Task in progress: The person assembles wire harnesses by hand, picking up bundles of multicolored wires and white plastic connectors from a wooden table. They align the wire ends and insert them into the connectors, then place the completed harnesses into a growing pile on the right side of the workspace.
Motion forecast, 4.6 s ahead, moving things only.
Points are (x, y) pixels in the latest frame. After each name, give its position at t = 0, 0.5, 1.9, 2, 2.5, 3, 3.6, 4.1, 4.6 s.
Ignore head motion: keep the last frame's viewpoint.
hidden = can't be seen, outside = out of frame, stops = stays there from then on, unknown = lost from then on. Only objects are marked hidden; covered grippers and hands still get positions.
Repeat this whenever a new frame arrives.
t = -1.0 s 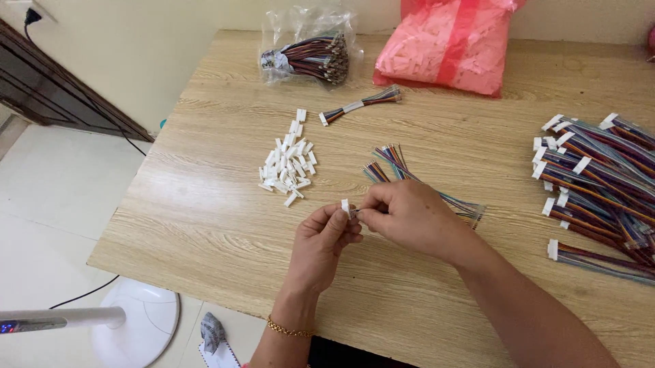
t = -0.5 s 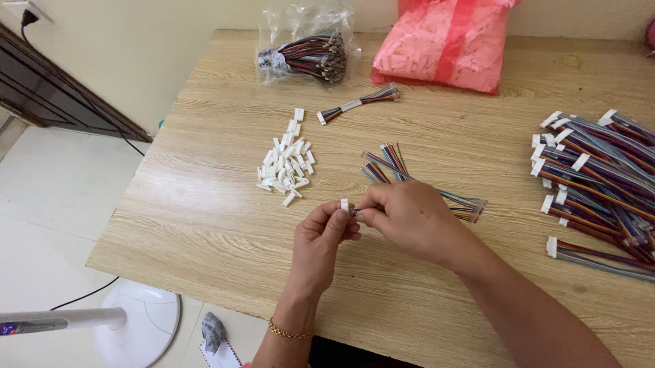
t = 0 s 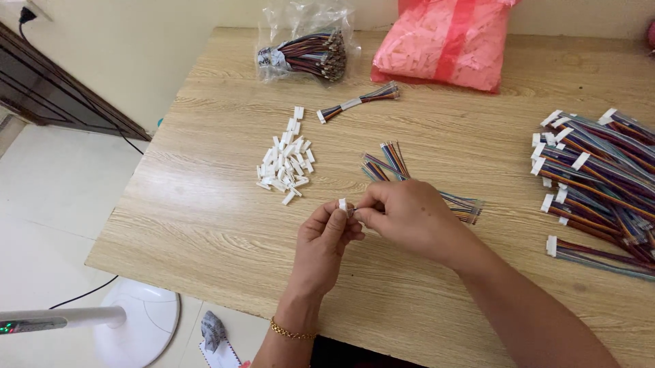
bundle of multicolored wires: (446, 202) (446, 201) (433, 194) (433, 193) (427, 202) (394, 213) (385, 211) (407, 203) (412, 201)

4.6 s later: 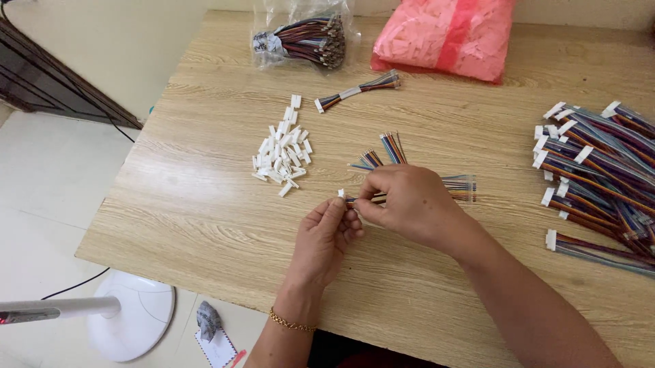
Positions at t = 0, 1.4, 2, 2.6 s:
bundle of multicolored wires: (413, 192) (425, 193) stops

